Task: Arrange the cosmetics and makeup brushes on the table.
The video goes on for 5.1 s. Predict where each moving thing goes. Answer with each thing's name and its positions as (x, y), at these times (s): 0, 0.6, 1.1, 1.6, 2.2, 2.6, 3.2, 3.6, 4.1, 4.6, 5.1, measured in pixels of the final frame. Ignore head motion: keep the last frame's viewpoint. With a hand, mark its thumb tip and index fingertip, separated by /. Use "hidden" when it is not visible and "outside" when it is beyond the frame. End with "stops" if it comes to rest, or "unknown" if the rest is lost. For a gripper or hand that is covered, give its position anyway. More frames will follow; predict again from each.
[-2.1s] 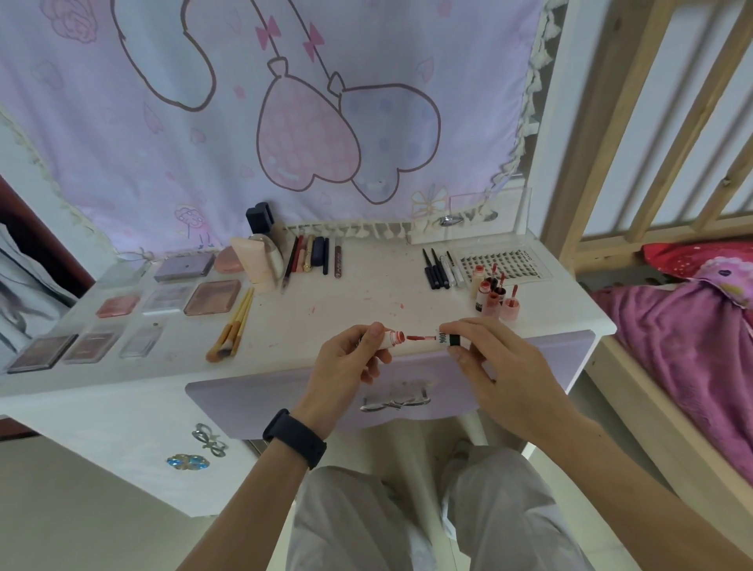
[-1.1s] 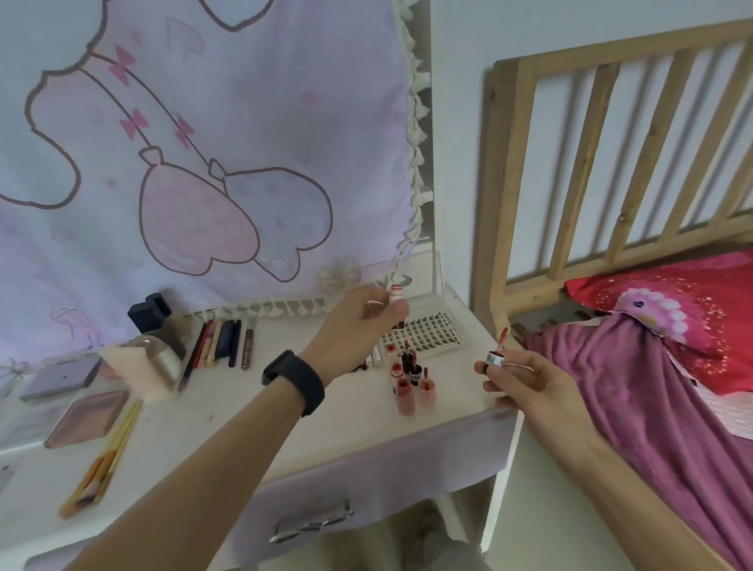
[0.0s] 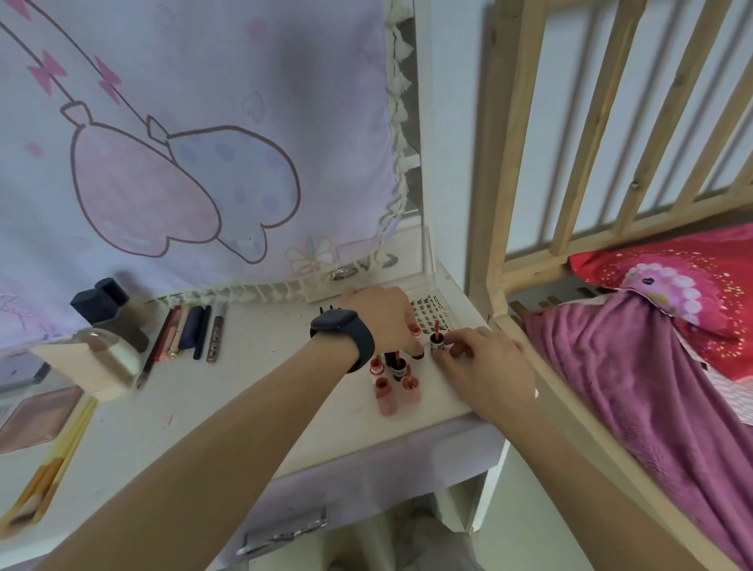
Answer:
slim reddish-brown lip gloss tube: (215, 338) (215, 338) (215, 338) (215, 338) (215, 338) (215, 388) (248, 491) (269, 531) (272, 522) (261, 529) (257, 525)
lip gloss wand with white handle: (221, 310) (221, 310) (221, 310) (221, 310) (221, 310) (248, 367) (298, 467) (308, 497) (313, 498) (305, 505) (299, 499)
left hand: (424, 348)/(397, 338) (403, 295)/(386, 309) (240, 426)/(251, 412) (188, 421)/(195, 399) (231, 354)/(212, 368) (196, 394)/(200, 390) (210, 516)/(227, 491) (241, 526)/(265, 556) (247, 519)/(262, 531) (231, 532)/(247, 539) (224, 526)/(244, 536)
right hand: (437, 341)/(440, 335) (441, 353)/(443, 344) (326, 473)/(312, 465) (237, 450)/(245, 436) (238, 447)/(240, 433) (237, 450)/(240, 435) (275, 453)/(305, 518) (291, 483)/(304, 561) (290, 492)/(299, 547) (288, 504)/(285, 543) (287, 513)/(278, 528)

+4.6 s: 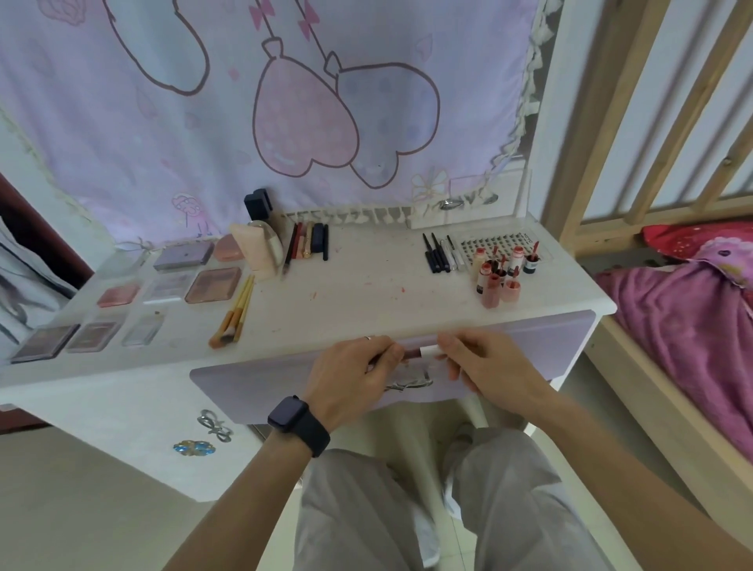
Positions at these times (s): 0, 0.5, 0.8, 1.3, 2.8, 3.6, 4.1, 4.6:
slim reddish-brown lip gloss tube: (407, 354) (401, 355) (401, 353) (399, 350) (384, 340) (376, 328) (382, 313) (394, 288)
lip gloss wand with white handle: (432, 351) (424, 349) (427, 348) (432, 342) (453, 323) (472, 312) (474, 303) (493, 320)
left hand: (397, 344)/(397, 360) (389, 343)/(392, 360) (390, 342)/(397, 359) (385, 339)/(393, 358) (373, 324)/(388, 351) (360, 316)/(379, 340) (366, 304)/(386, 330) (387, 304)/(400, 296)
right hand: (438, 331)/(435, 355) (431, 342)/(428, 347) (434, 327)/(431, 345) (438, 345)/(433, 336) (461, 319)/(453, 312) (492, 307)/(481, 296) (497, 302)/(486, 289) (504, 338)/(494, 327)

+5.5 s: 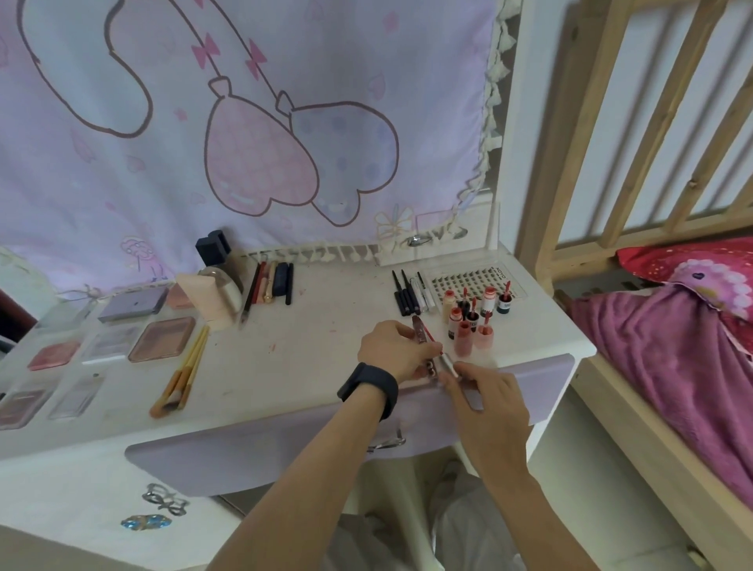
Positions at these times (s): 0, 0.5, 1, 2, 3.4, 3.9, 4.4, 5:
left hand: (442, 344)/(420, 341) (440, 342)/(425, 337) (440, 339)/(427, 334) (444, 339)/(430, 335) (412, 293)/(430, 283) (420, 316)/(431, 304) (437, 343)/(439, 331) (425, 346)/(433, 334)

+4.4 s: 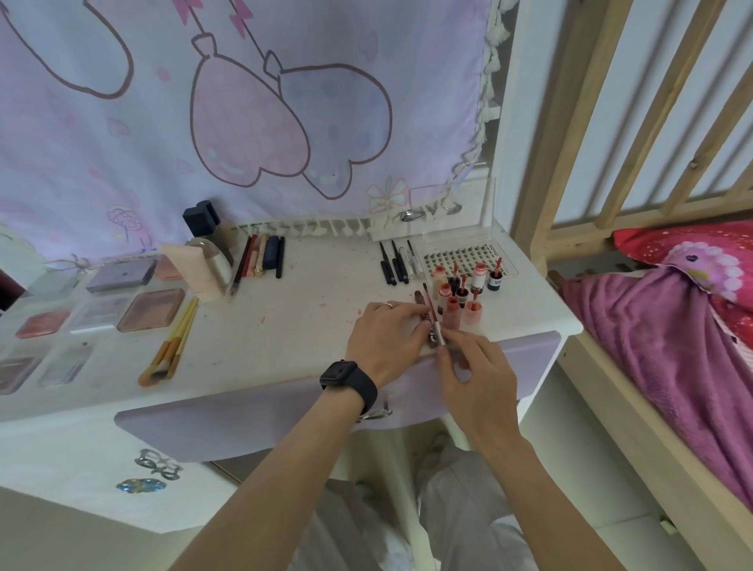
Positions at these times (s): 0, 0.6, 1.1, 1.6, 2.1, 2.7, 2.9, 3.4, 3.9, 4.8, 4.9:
black eyeliner pencil: (280, 258) (280, 258) (280, 258) (280, 258) (300, 282) (325, 343) (358, 356) (419, 325) (364, 338) (356, 277) (361, 265)
small black eyeliner cap: hidden hidden hidden hidden hidden hidden (312, 374) (271, 342) (325, 327) (305, 298) (304, 296)
left hand: (426, 319)/(428, 306) (413, 321)/(422, 309) (295, 316)/(303, 298) (284, 274)/(282, 268) (276, 293)/(270, 284) (282, 356)/(291, 342) (305, 379)/(312, 363) (262, 357)/(272, 350) (336, 334)/(338, 332) (314, 300)/(314, 300) (312, 299)/(310, 297)
right hand: (444, 350)/(445, 330) (445, 350)/(449, 334) (347, 351)/(345, 329) (316, 327)/(325, 301) (317, 329)/(327, 303) (339, 319)/(336, 342) (363, 338)/(355, 355) (447, 328)/(433, 328) (381, 370)/(374, 360) (358, 297)/(359, 299) (364, 275)/(370, 280)

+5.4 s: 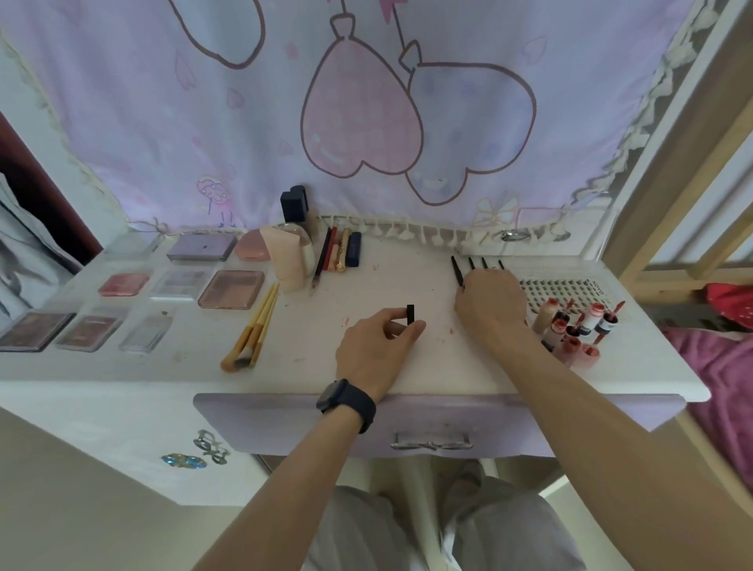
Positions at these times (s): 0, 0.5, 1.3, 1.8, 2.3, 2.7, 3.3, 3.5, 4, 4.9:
small black eyeliner cap: (411, 313) (404, 306) (464, 285) stops
navy lipstick with white tip: (354, 241) (354, 241) (354, 241) (354, 241) (354, 241) (354, 241) (379, 265) (382, 278) (456, 351) (520, 392)
navy lipstick cap: (353, 258) (353, 258) (353, 258) (353, 258) (353, 258) (353, 258) (375, 275) (372, 291) (424, 357) (411, 382)
left hand: (421, 316)/(411, 308) (414, 308)/(403, 312) (479, 278)/(460, 284) (477, 277)/(467, 292) (401, 304)/(400, 302) (371, 293)/(371, 271) (374, 275)/(372, 261) (372, 296)/(371, 288) (427, 366)/(441, 340) (427, 396)/(430, 372)
right hand: (474, 286)/(473, 293) (469, 288)/(478, 290) (599, 390)/(634, 367) (601, 390)/(632, 365) (505, 402)/(509, 379) (421, 351)/(425, 318) (419, 350)/(426, 318) (420, 350)/(426, 319) (472, 338)/(455, 354) (551, 412)/(530, 399)

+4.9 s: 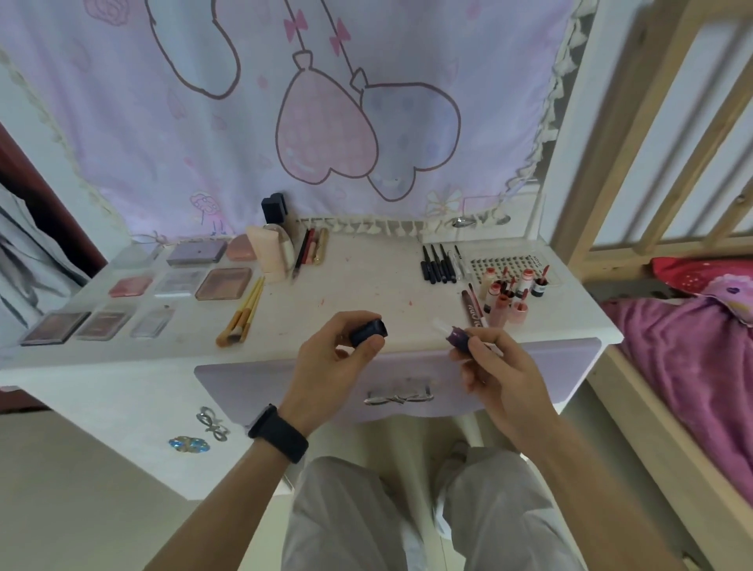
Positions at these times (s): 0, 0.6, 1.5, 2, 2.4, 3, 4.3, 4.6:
navy lipstick with white tip: (458, 338) (553, 349) (562, 293) (553, 294) (552, 293) (552, 293) (546, 287) (546, 287)
navy lipstick cap: (367, 333) (440, 282) (547, 286) (537, 297) (533, 297) (541, 295) (526, 293) (526, 293)
left hand: (377, 340)/(378, 319) (439, 273)/(438, 272) (559, 282)/(544, 272) (544, 290)/(534, 286) (541, 291)/(529, 286) (550, 267)/(535, 266) (335, 285)/(334, 270) (339, 261)/(327, 256)
right hand: (472, 343)/(459, 337) (562, 353)/(536, 357) (560, 301)/(560, 291) (553, 303)/(549, 288) (552, 302)/(548, 291) (554, 309)/(558, 290) (374, 309)/(384, 290) (375, 310)/(384, 291)

